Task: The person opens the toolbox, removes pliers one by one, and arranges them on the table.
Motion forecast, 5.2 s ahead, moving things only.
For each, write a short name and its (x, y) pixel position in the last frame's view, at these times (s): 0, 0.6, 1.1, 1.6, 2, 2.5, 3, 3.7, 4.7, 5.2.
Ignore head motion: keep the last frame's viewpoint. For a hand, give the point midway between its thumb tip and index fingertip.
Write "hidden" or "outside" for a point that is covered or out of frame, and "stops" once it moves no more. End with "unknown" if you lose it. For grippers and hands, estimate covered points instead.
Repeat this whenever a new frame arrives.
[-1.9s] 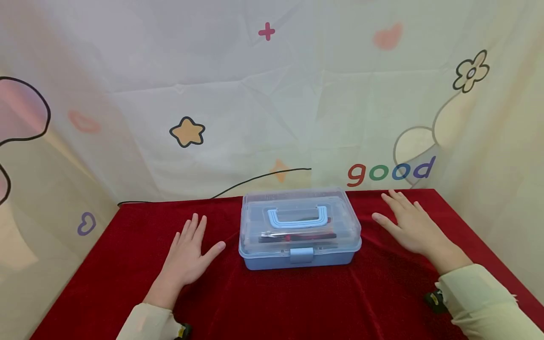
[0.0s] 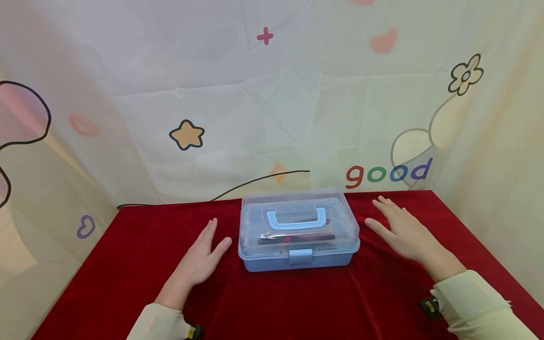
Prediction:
left hand: (229, 224) (233, 223) (236, 222) (240, 219) (242, 217) (247, 217) stops
right hand: (366, 209) (364, 211) (361, 213) (360, 213) (358, 214) (355, 215) (352, 216) (345, 217) (333, 236) (323, 248)

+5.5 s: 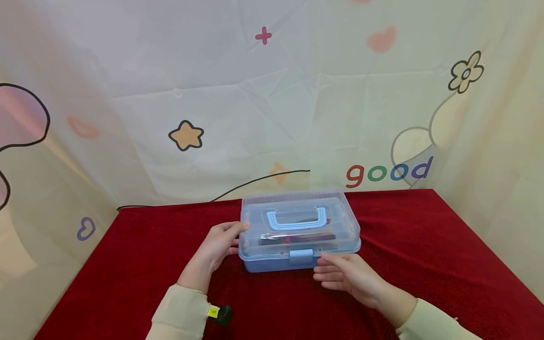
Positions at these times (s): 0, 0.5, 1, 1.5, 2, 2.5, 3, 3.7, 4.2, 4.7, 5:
right hand: (319, 251) (312, 252) (309, 251) (308, 249) (311, 250) (313, 248) (313, 253) (314, 266) (315, 263) stops

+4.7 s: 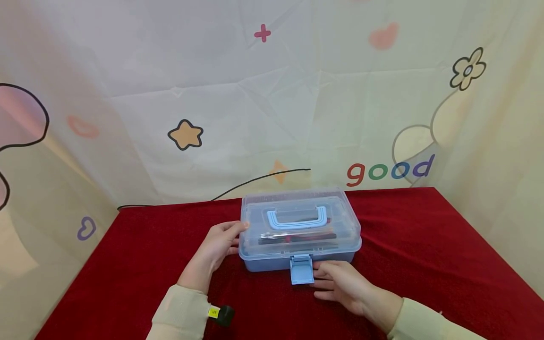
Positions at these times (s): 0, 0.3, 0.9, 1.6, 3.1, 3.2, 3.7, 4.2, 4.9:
left hand: (251, 218) (251, 218) (249, 217) (248, 214) (256, 227) (256, 228) (259, 231) (255, 231) (254, 227)
right hand: (315, 262) (317, 261) (320, 253) (339, 220) (345, 218) (344, 221) (342, 226) stops

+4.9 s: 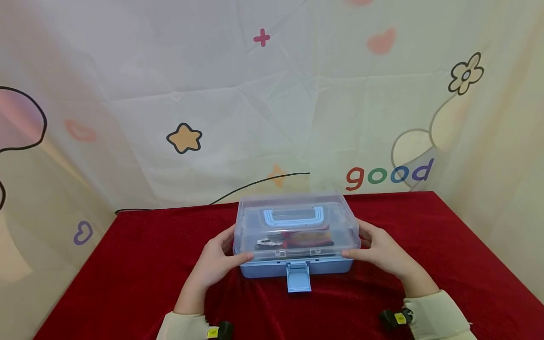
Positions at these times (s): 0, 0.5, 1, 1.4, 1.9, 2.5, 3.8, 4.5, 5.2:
blue toolbox with clear lid: (297, 236) (297, 235) (297, 235) (296, 234) (297, 235) (296, 234) (296, 231) (295, 227) (295, 225)
left hand: (253, 231) (252, 228) (246, 227) (245, 224) (245, 222) (245, 218) (245, 199) (244, 183) (240, 178)
right hand: (340, 227) (344, 224) (346, 220) (347, 218) (348, 217) (348, 212) (345, 192) (342, 176) (343, 167)

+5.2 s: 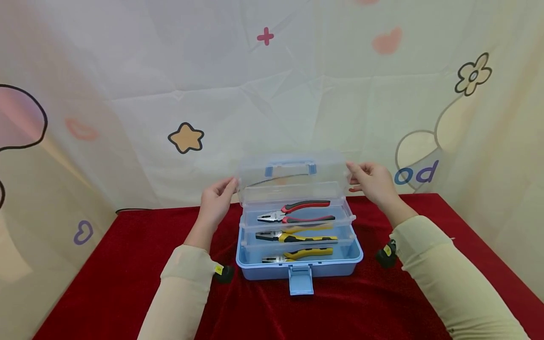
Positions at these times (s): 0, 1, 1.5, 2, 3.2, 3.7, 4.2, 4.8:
left hand: (242, 178) (245, 178) (244, 182) (245, 186) (243, 191) (243, 197) (243, 200) (242, 204)
right hand: (347, 168) (347, 168) (345, 170) (342, 177) (343, 179) (342, 184) (342, 188) (343, 192)

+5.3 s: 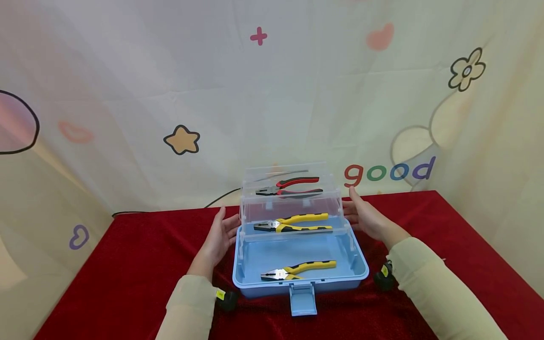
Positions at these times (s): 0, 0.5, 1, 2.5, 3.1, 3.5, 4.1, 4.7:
left hand: (240, 206) (242, 209) (245, 216) (246, 233) stops
right hand: (340, 192) (340, 195) (339, 197) (342, 187) (337, 179) (332, 175) (324, 171) (315, 176)

